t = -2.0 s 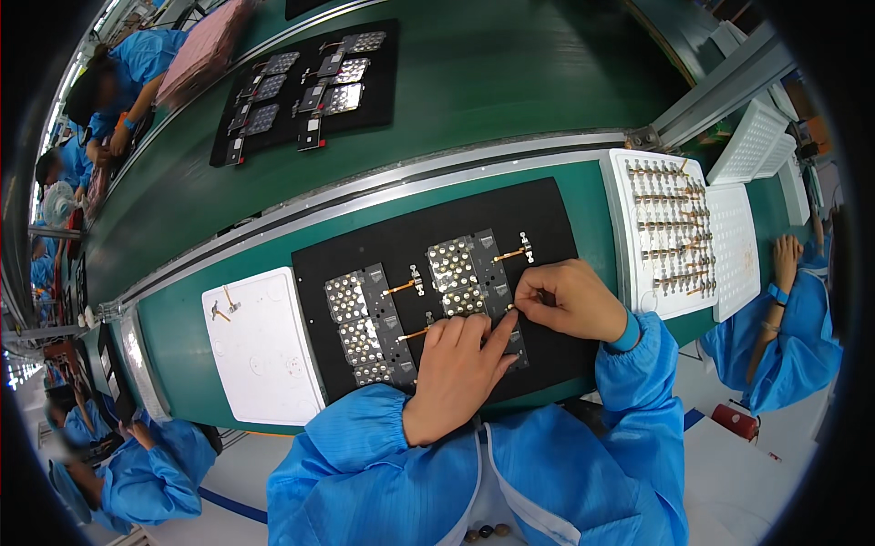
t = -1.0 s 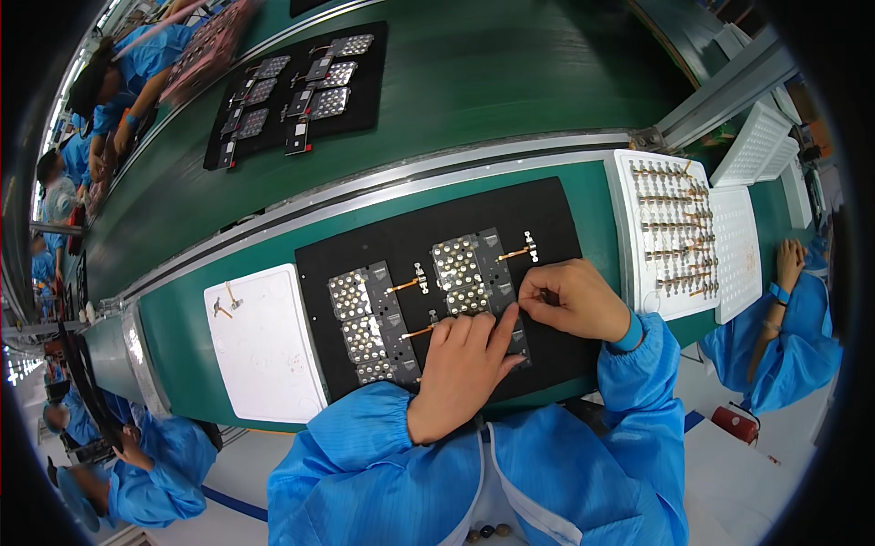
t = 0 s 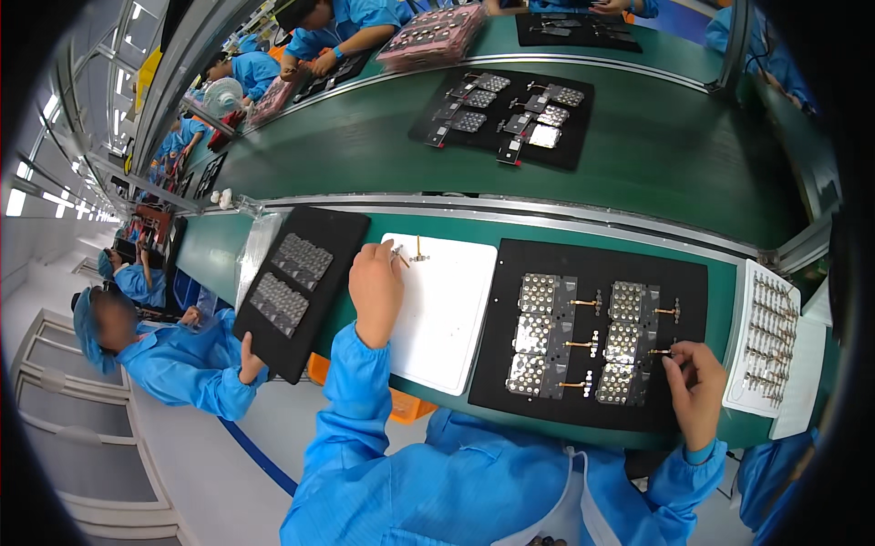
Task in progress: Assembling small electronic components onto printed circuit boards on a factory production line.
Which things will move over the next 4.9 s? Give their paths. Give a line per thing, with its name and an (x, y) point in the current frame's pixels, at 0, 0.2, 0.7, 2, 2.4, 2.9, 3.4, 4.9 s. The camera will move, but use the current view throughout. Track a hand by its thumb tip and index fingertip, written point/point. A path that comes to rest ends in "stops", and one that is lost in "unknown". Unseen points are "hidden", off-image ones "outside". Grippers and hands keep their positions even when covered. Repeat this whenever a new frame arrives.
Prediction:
orange flex cable: (399, 255) (402, 256) hidden (547, 381) (566, 390) (611, 401) (641, 395) (643, 394)
left hand: (399, 261)/(394, 245) (392, 255)/(391, 249) (551, 398)/(568, 392) (536, 389)/(540, 377) (558, 399)/(559, 391) (597, 409)/(603, 397) (611, 421)/(631, 402) (609, 421)/(636, 400)
right hand: (671, 362)/(678, 350) (648, 367)/(655, 354) (547, 413)/(542, 396) (563, 388)/(561, 378) (580, 403)/(575, 391) (613, 408)/(610, 404) (649, 394)/(652, 393) (647, 401)/(651, 399)

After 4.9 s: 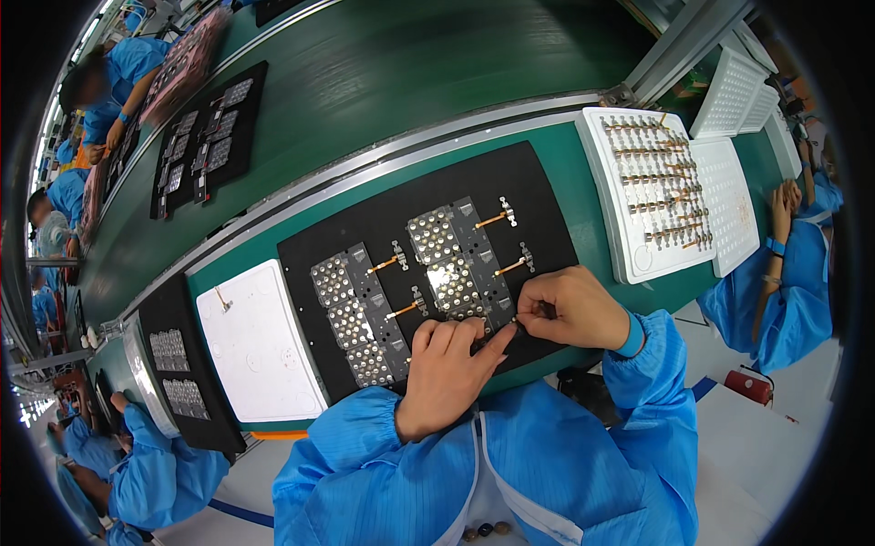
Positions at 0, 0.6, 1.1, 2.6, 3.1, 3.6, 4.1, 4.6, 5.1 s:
black foam mat with cabled circuit boards: (427, 273) (427, 273) (427, 273) (434, 289) (373, 138) outside outside stops
orange flex cable: (514, 266) (514, 266) (514, 266) (532, 269) (487, 96) hidden hidden hidden hidden
orange flex cable: (517, 319) (518, 318) hidden (548, 324) (513, 159) hidden hidden hidden hidden
left hand: (499, 359)/(514, 328) (500, 360)/(513, 323) (499, 359)/(514, 322) (321, 360)/(294, 337) (217, 255)/(233, 220) outside (606, 42)/(585, 34) (179, 408)/(169, 424) (199, 435)/(199, 423)

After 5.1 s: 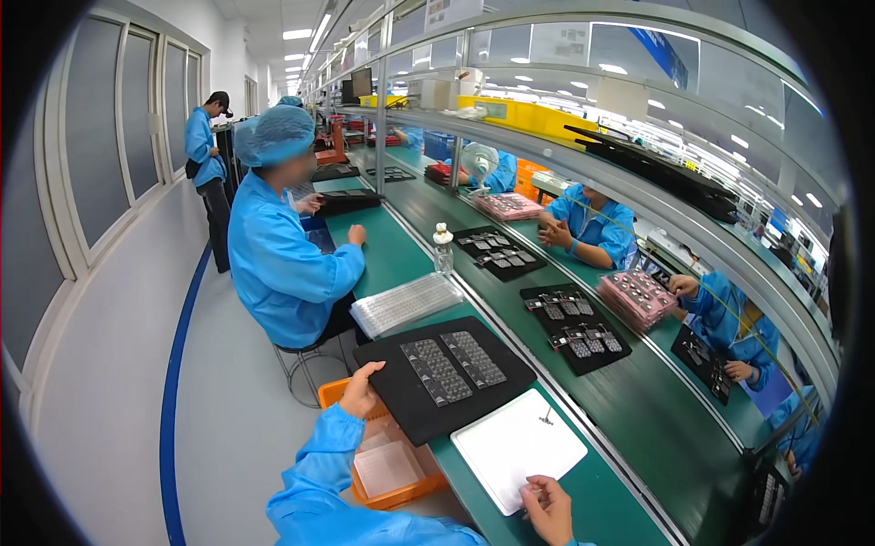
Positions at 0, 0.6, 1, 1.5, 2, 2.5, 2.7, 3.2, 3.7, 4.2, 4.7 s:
black foam mat with two circuit panels: (448, 371) (582, 432) (620, 538) outside hidden hidden hidden hidden hidden hidden hidden
black foam mat: hidden hidden hidden (605, 490) (593, 534) (591, 535) stops
keypad circuit board panel: hidden hidden hidden (605, 501) (597, 520) (585, 525) (584, 529) (590, 522) (586, 529) (586, 533) (574, 528)
keypad circuit board panel: hidden hidden hidden (552, 531) outside outside outside outside outside stops
left hand: (382, 362)/(389, 361) (495, 448)/(510, 431) (579, 507)/(585, 528) (561, 502)/(571, 516) outside outside outside outside/(580, 532) outside/(587, 533) outside/(591, 543) outside/(582, 533)
right hand: (526, 491)/(530, 482) (623, 485)/(638, 463) outside outside unknown

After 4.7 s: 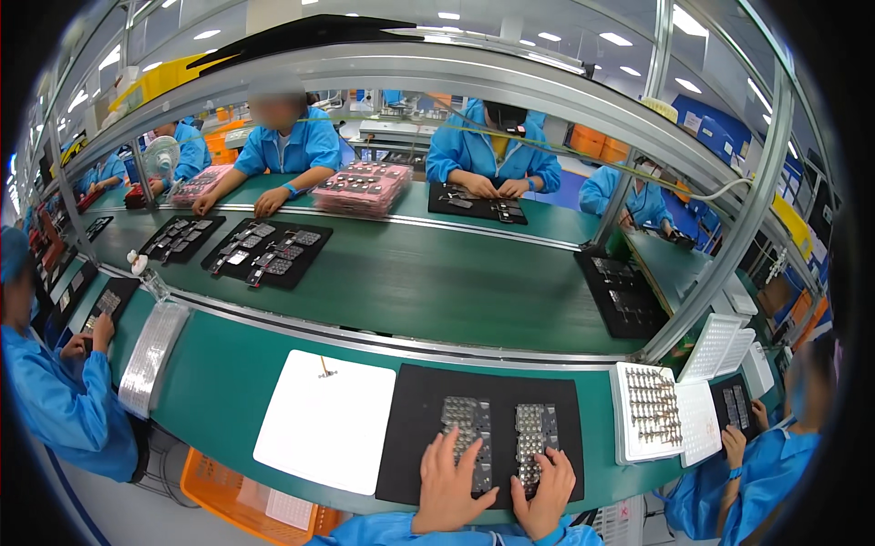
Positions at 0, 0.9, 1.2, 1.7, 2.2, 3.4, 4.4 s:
flat white plastic tray: (325, 419) (325, 419) (325, 419) (325, 419) (325, 419) (288, 379) (202, 479)
orange flex cable: (325, 369) (325, 369) (325, 369) (346, 384) hidden hidden hidden
keypad circuit board panel: (466, 441) (451, 435) stops
left hand: (495, 489)/(478, 442) (477, 479)/(460, 438) (338, 396)/(333, 372) (339, 397)/(346, 391) (377, 444)/(375, 419) (225, 377)/(246, 381) (214, 514)/(207, 513)
right hand: (515, 483)/(540, 459) (518, 477)/(543, 451) (516, 478)/(542, 452) (503, 483)/(531, 461) (573, 453)/(558, 450) (665, 439)/(684, 433) (679, 434)/(687, 427)

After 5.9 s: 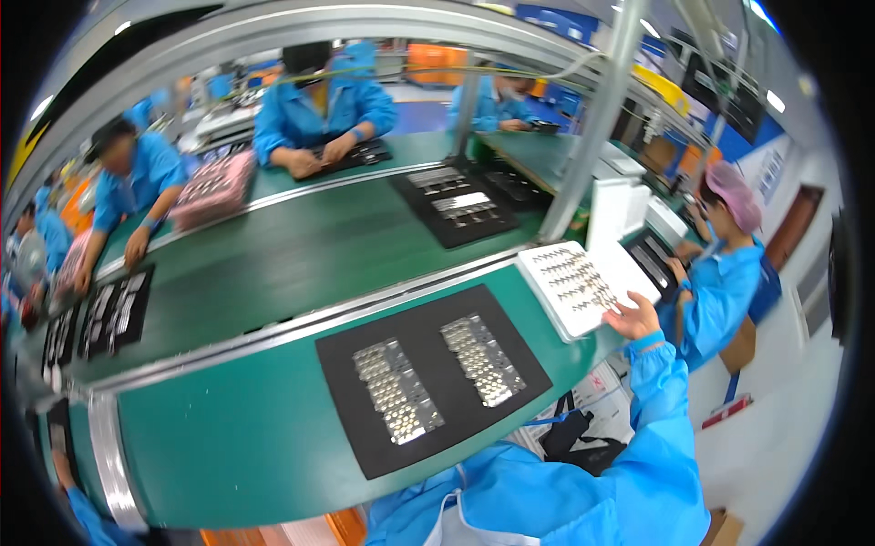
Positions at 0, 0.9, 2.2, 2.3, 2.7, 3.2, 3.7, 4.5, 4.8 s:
white tray filled with flex cables: (569, 285) (568, 286) (525, 293) (485, 313) (315, 399) (265, 427) stops
orange flex cable: hidden hidden hidden hidden hidden hidden (284, 447) (423, 408) (412, 380)
left hand: outside (192, 532)/(186, 531) (336, 439)/(316, 416) (374, 426)/(355, 397) (267, 446)/(264, 422) (217, 445)/(200, 431) (322, 446)/(313, 448) (410, 413)/(419, 399) (417, 388)/(430, 377)
right hand: (629, 292)/(611, 302) (618, 309)/(602, 320) (576, 325)/(562, 307) (534, 347)/(521, 326) (421, 455)/(398, 430) (459, 440)/(452, 433) (469, 431)/(467, 425) (432, 413)/(419, 401) (424, 382)/(416, 375)

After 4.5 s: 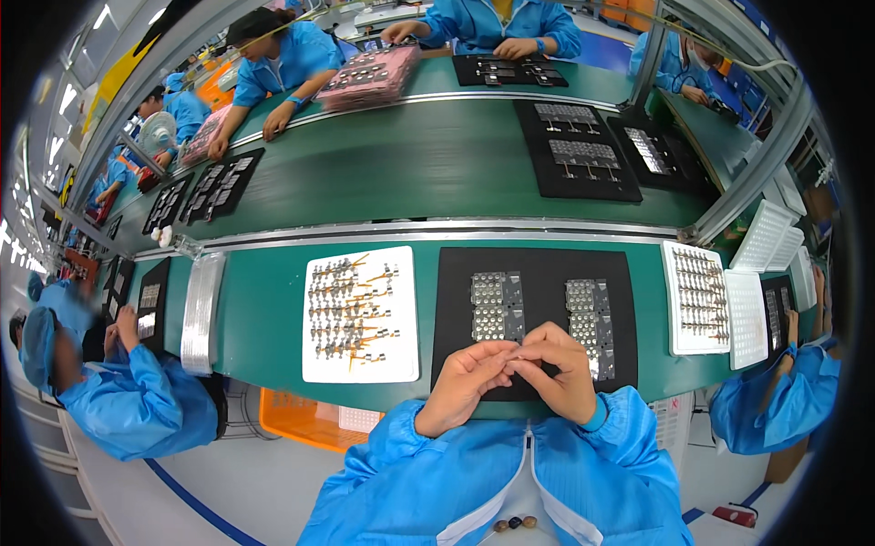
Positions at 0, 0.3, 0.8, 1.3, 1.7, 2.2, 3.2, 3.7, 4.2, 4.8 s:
orange flex cable: (511, 355) (514, 323) (511, 297) (513, 300) (515, 316) (517, 319) (526, 307) stops
left hand: (497, 354)/(513, 344) (516, 333)/(533, 327) (501, 304)/(501, 287) (504, 317)/(509, 301) (510, 329)/(505, 318) (512, 334)/(513, 319) (518, 339)/(524, 311) (519, 343)/(522, 310) stops
right hand: (517, 364)/(510, 348) (524, 332)/(520, 322) (523, 302)/(519, 299) (521, 307)/(521, 301) (527, 315)/(525, 304) (532, 332)/(524, 315) (532, 305)/(533, 304) stops

